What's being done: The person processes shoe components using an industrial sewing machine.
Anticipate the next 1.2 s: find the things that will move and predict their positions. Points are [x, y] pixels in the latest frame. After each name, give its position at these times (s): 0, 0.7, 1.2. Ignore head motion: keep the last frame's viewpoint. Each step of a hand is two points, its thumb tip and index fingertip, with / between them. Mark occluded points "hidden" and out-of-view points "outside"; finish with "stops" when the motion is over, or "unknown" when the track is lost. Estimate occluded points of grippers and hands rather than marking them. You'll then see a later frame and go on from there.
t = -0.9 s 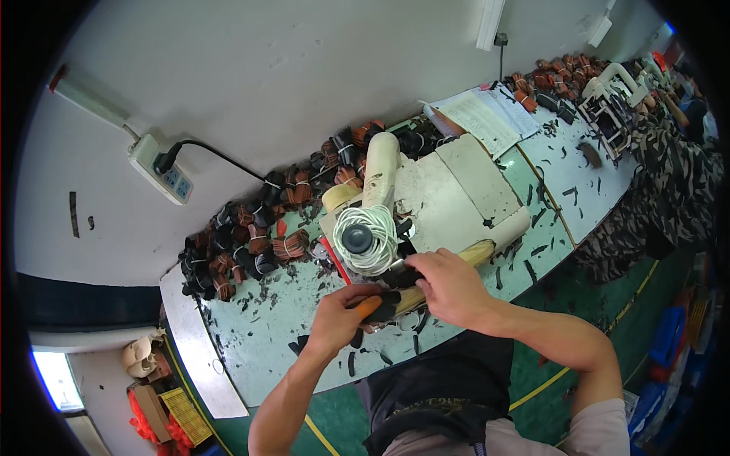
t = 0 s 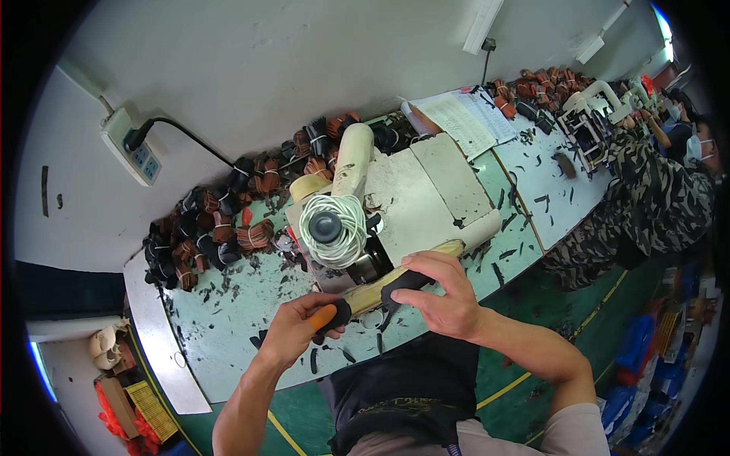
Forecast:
black leather shoe piece: [404, 285] [379, 292] [370, 276]
left hand: [332, 306]/[339, 297] [340, 293]/[335, 298] [338, 300]/[338, 299]
right hand: [416, 296]/[401, 291] [392, 293]/[380, 283] [393, 284]/[383, 269]

